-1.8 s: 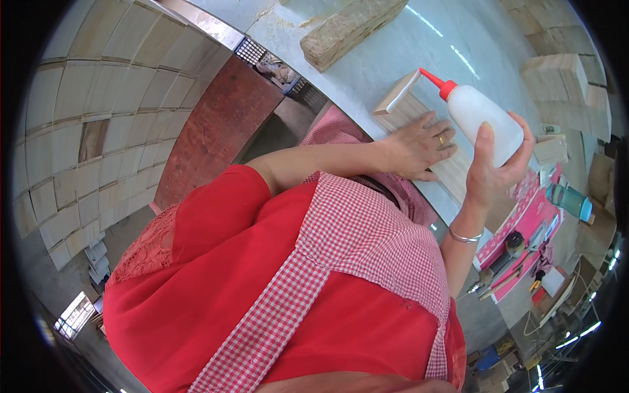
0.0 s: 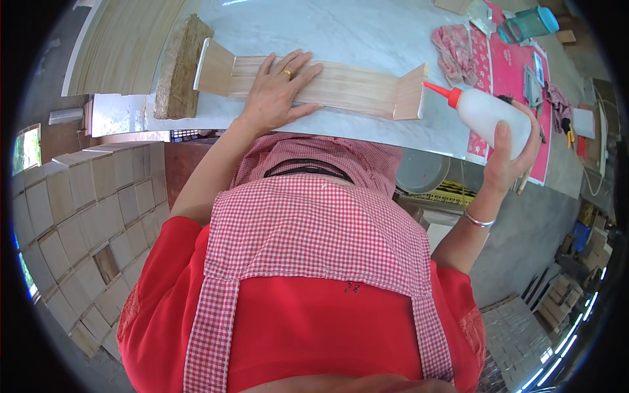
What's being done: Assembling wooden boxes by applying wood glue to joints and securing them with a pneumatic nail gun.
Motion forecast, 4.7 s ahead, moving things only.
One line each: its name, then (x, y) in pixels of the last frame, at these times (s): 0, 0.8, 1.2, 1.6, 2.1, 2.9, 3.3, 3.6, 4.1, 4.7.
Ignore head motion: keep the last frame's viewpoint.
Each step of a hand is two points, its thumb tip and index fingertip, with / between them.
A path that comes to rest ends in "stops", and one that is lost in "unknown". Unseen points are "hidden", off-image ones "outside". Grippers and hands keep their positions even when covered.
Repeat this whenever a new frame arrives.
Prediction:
white glue bottle with red nozzle: (489, 120) (498, 148) (500, 55) (492, 55) stops
three-sided wooden box frame: (319, 86) (320, 83) (319, 87) (311, 86) (311, 86) (311, 86) (311, 86) (311, 86) (311, 86) (378, 90)
long pale wooden board: hidden hidden hidden (73, 39) (84, 16) outside outside outside (283, 37) (296, 58)
left hand: (316, 104)/(319, 66) (315, 103)/(319, 65) (317, 109)/(319, 70) (199, 32)/(166, 5) (103, 21)/(77, 36) outside (383, 17)/outside (413, 61)/outside (362, 75)/(380, 7) (367, 107)/(385, 43)
right hand: (501, 118)/(517, 105) (511, 149)/(525, 132) (504, 66)/(516, 73) (491, 56)/(501, 59) (505, 75)/(515, 76) outside outside (424, 25)/(440, 7) (408, 122)/(424, 90) (363, 107)/(383, 73)

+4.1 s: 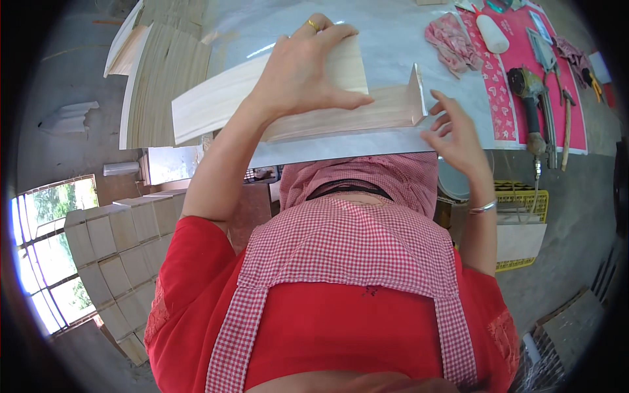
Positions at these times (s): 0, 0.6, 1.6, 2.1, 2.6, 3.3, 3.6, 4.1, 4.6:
three-sided wooden box frame: (329, 120) (390, 104) (390, 108) (391, 109) (367, 118) (334, 130) (342, 126) (342, 125) (282, 128)
long pale wooden board: (270, 86) (299, 97) (307, 94) (308, 94) (310, 93) (300, 104) (299, 96) (289, 98) (287, 102)
yellow and black pneumatic nail gun: (528, 93) (528, 93) (528, 93) (528, 93) (528, 93) (526, 89) (534, 80) (496, 89) (468, 92)
left hand: (359, 95)/(352, 30) (377, 122)/(375, 60) (379, 123)/(379, 61) (378, 124)/(377, 62) (380, 122)/(378, 61) (384, 115)/(380, 60) (395, 112)/(390, 57) (395, 114)/(385, 57) (391, 117)/(382, 61)
right hand: (426, 127)/(432, 91) (382, 124)/(391, 87) (382, 124)/(390, 83) (385, 145)/(392, 93) (392, 163)/(393, 116) (528, 109)/(539, 109) (534, 102)/(545, 101) (503, 119)/(506, 86) (481, 130)/(474, 92)

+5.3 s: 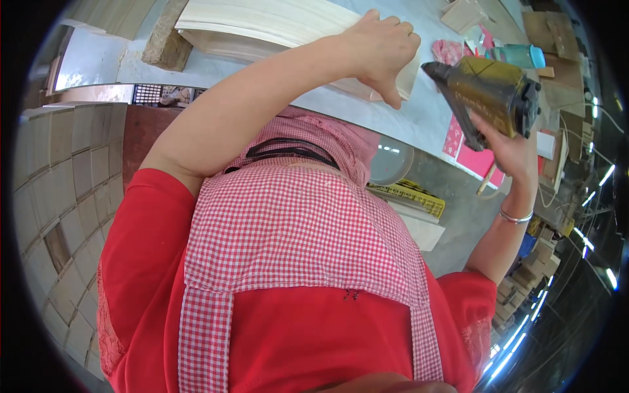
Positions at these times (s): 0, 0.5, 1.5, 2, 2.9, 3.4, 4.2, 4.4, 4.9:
three-sided wooden box frame: (265, 51) (265, 53) (309, 70) (348, 78) (348, 80) (346, 79) (357, 82) (355, 81) (352, 82)
long pale wooden board: (305, 26) (303, 25) (310, 30) (384, 49) (385, 54) (392, 58) (398, 60) (395, 59) (390, 58)
yellow and black pneumatic nail gun: (487, 94) (484, 76) (505, 133) (518, 132) (481, 52) (446, 16) stops
left hand: (388, 95)/(403, 48) (388, 97)/(401, 50) (301, 75)/(292, 48) (336, 128)/(346, 96) (317, 58)/outside (317, 41)/(331, 9) (335, 8)/(339, 14) (328, 8)/(340, 15) (321, 64)/(334, 1)
right hand: (470, 120)/(480, 99) (474, 98)/(480, 79) (494, 144)/(503, 130) (505, 147)/(515, 137) (473, 88)/(475, 46) (428, 58)/(436, 24) (434, 61)/(432, 24) (433, 57)/(431, 24) (426, 60)/(424, 24)

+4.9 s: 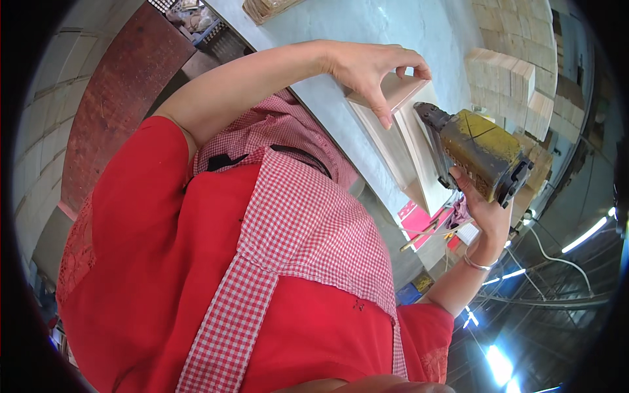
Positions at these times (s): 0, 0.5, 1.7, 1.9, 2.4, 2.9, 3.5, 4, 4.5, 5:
three-sided wooden box frame: (389, 147) (389, 155) (355, 82) (359, 89) (366, 121) (377, 145) (391, 151) (391, 148) (388, 149) (387, 144)
long pale wooden board: (425, 147) (408, 160) (394, 79) (398, 83) (398, 116) (394, 146) (422, 145) stops
yellow and black pneumatic nail gun: (482, 153) (495, 167) (474, 112) (480, 115) (496, 157) (507, 182) (485, 147) (487, 128) (487, 126) (481, 151)
left hand: (384, 125)/(425, 79) (355, 109)/(401, 63) (352, 30)/(385, 5) (352, 40)/(382, 8) (350, 73)/(389, 32) (355, 96)/(392, 53) (376, 118)/(418, 78) (378, 122)/(421, 80) (377, 123)/(422, 82) (381, 123)/(427, 75)
right hand: (452, 174)/(468, 151) (435, 160)/(449, 149) (421, 80)/(449, 93) (421, 84)/(448, 95) (424, 120)/(439, 119) (432, 159)/(444, 148) (464, 168)/(481, 147) (466, 149)/(484, 131) (466, 148)/(480, 130) (457, 172)/(475, 153)

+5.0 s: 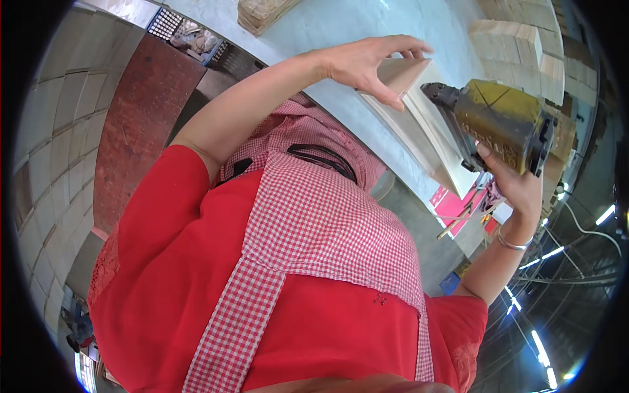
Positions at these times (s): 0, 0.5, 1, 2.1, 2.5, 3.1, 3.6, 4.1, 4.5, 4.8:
three-sided wooden box frame: (405, 130) (405, 131) (406, 130) (362, 97) (348, 86) (355, 92) (369, 96) (426, 69) (432, 74) (417, 63)
long pale wooden board: (442, 128) (443, 142) (441, 138) (413, 62) (405, 53) (408, 59) (421, 65) (394, 113) (416, 102) (383, 110)
yellow and black pneumatic nail gun: (499, 124) (490, 130) (491, 128) (461, 187) (460, 181) (463, 183) stops
left hand: (395, 109)/(431, 54) (395, 105)/(437, 70) (396, 106)/(436, 71) (349, 15)/(323, 17) outside/(316, 12) (335, 5)/(304, 21) (308, 12)/(310, 21) outside/(366, 2) outside/(375, 5) (287, 29)/(299, 32)
right hand: (478, 149)/(494, 127) (467, 161)/(482, 138) (466, 157)/(481, 135) (444, 196)/(460, 197) (446, 192)/(461, 194) (453, 188)/(464, 192) (438, 170)/(428, 151) (482, 157)/(463, 139) (487, 173)/(477, 148) (447, 163)/(442, 158)

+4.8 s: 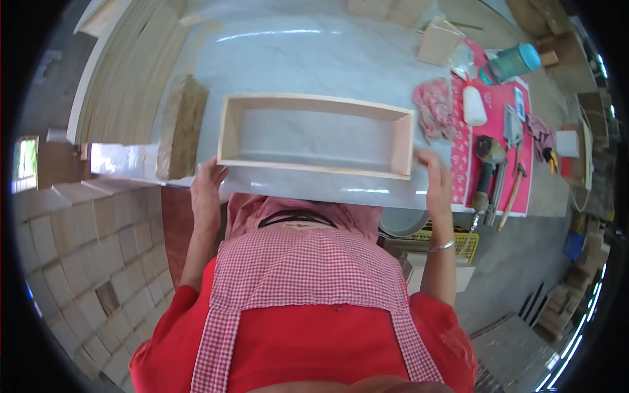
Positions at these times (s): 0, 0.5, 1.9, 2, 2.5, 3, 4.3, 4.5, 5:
white glue bottle with red nozzle: (474, 105) (478, 101) (286, 132) (287, 127) (288, 92) (305, 83) (465, 137) (468, 141) (467, 181)
left hand: (200, 164)/(218, 153) (218, 178)/(215, 173) (217, 207)/(219, 201) (216, 208)/(219, 203) (220, 218)/(223, 216) (223, 218)/(227, 217) (222, 217)/(225, 218) (223, 217)/(225, 218) (226, 220)/(227, 219)
right hand: (430, 157)/(426, 154) (472, 97)/(489, 101) (280, 137)/(299, 101) (280, 132)/(299, 96) (275, 96)/(300, 64) (291, 85)/(322, 55) (467, 134)/(488, 128) (471, 138)/(492, 133) (470, 179)/(492, 170)

